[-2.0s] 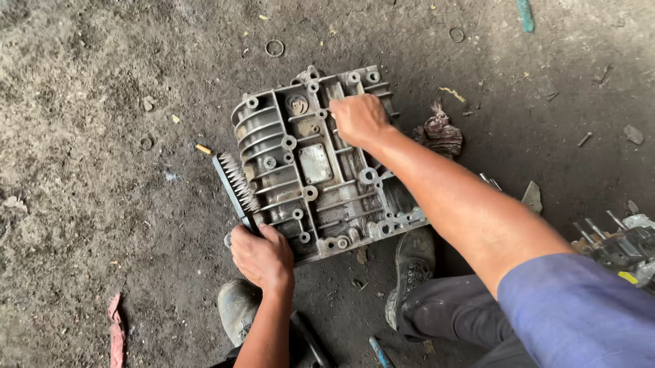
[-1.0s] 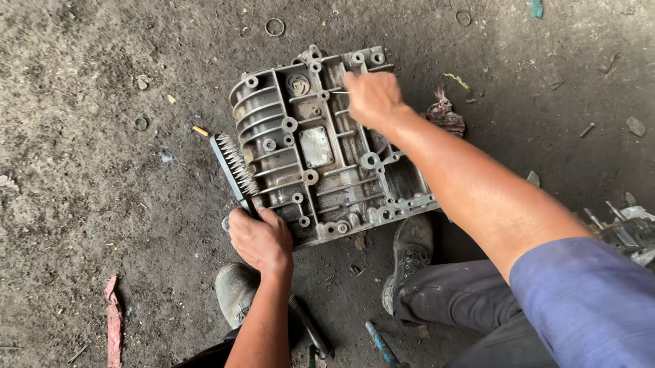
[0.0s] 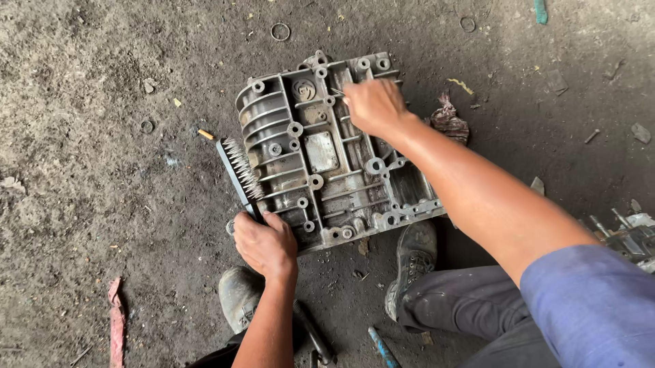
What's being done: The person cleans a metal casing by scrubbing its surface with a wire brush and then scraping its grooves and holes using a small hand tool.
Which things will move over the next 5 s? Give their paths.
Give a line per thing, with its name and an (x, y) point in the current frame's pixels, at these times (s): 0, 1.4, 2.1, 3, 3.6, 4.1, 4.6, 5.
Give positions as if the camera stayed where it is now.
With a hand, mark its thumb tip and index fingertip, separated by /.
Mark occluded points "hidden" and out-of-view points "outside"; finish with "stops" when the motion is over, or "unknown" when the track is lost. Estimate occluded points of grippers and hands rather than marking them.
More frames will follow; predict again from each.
right hand: (363, 95)/(361, 108) (365, 93)/(354, 89) (364, 97)/(364, 99) (361, 101)/(361, 103) (364, 99)/(363, 99) (359, 95)/(362, 93) stops

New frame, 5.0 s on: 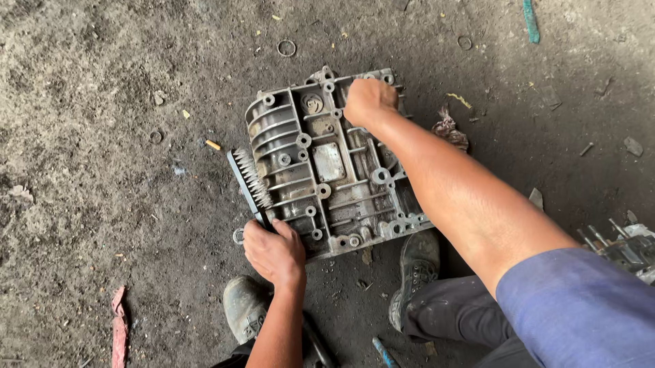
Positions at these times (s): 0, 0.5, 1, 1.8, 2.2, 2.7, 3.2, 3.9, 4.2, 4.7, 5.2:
small flat metal scraper: hidden hidden hidden hidden hidden hidden hidden (326, 132) (313, 127) (347, 106) (345, 99)
right hand: (362, 107)/(363, 109) (364, 110)/(366, 107) (367, 112)/(367, 112) (362, 110)/(369, 106) (357, 116)/(360, 115) (364, 115)/(366, 112) (362, 119)/(358, 113) (337, 131)/(340, 125) (323, 131)/(326, 133) (351, 99)/(350, 97) (347, 100)/(339, 95)

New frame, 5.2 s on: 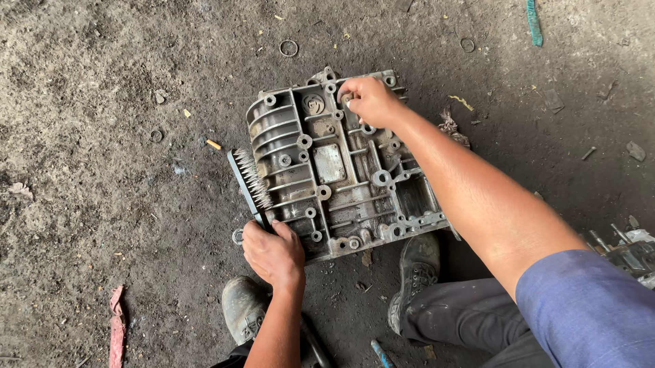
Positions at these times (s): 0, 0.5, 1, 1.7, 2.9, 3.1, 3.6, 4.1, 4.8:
small flat metal scraper: (347, 100) (329, 116) hidden hidden hidden hidden hidden hidden hidden
right hand: (349, 102)/(341, 97) (327, 118)/(331, 123) (343, 134)/(346, 137) (343, 97)/(350, 108) (351, 95)/(353, 107) (346, 96)/(349, 110) (360, 123)/(356, 123) (353, 107)/(355, 114) (373, 114)/(370, 122)

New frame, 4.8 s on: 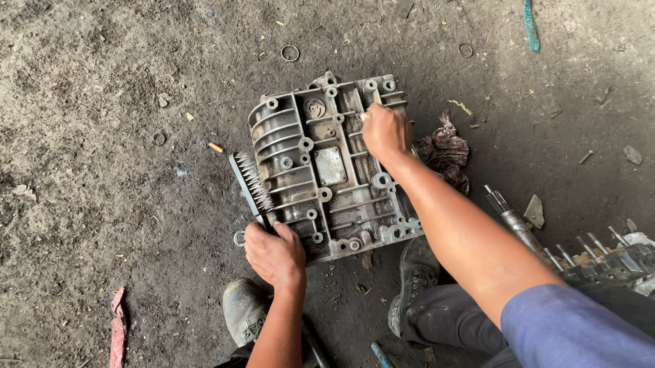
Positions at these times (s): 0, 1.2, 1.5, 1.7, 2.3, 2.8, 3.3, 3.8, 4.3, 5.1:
right hand: (373, 117)/(369, 125) (358, 115)/(364, 126) (357, 115)/(360, 120) (357, 114)/(358, 118) (351, 109)/(354, 114) (354, 115)/(360, 118) (353, 114)/(359, 113) (351, 106)/(353, 105) (357, 116)/(361, 116) (354, 114)/(357, 119)

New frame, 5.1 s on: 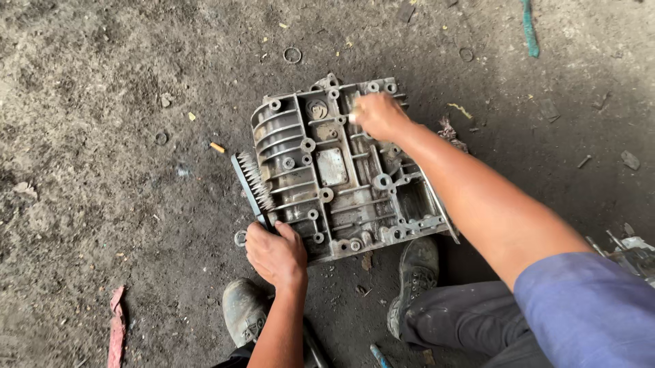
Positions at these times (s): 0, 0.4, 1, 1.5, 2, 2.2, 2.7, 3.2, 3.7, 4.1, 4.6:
small flat metal scraper: (356, 111) (356, 115) (368, 120) (365, 121) (359, 123) (359, 114) (357, 121) (360, 121) (358, 126) (357, 129) (361, 124)
right hand: (356, 116)/(358, 121) (355, 119)/(364, 126) (364, 126)/(369, 129) (361, 124)/(367, 124) (368, 118)/(363, 123) (360, 119)/(358, 117) (361, 120)/(365, 122) (364, 123)/(362, 124) (365, 118)/(364, 118) (358, 129)/(363, 129) (364, 120)/(369, 122)

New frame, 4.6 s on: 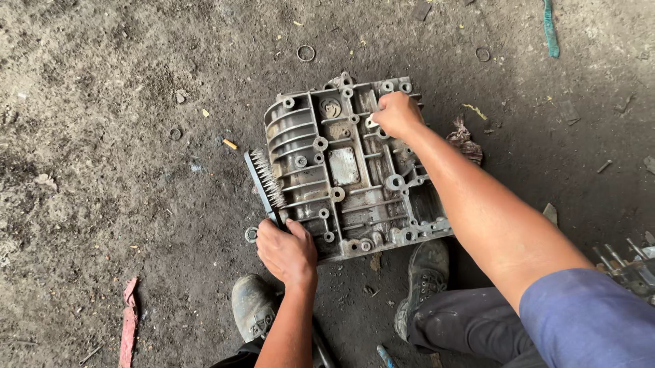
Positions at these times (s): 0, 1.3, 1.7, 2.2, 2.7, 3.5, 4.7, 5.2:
small flat metal scraper: (372, 121) (365, 127) (365, 130) (374, 139) (378, 136) hidden (384, 178) (402, 200)
right hand: (376, 117)/(381, 119) (367, 126)/(372, 125) (365, 134)/(370, 135) (376, 139)/(383, 138) (386, 141)/(386, 140) (390, 155)/(390, 159) (400, 184)/(394, 187) (407, 202)/(408, 198)

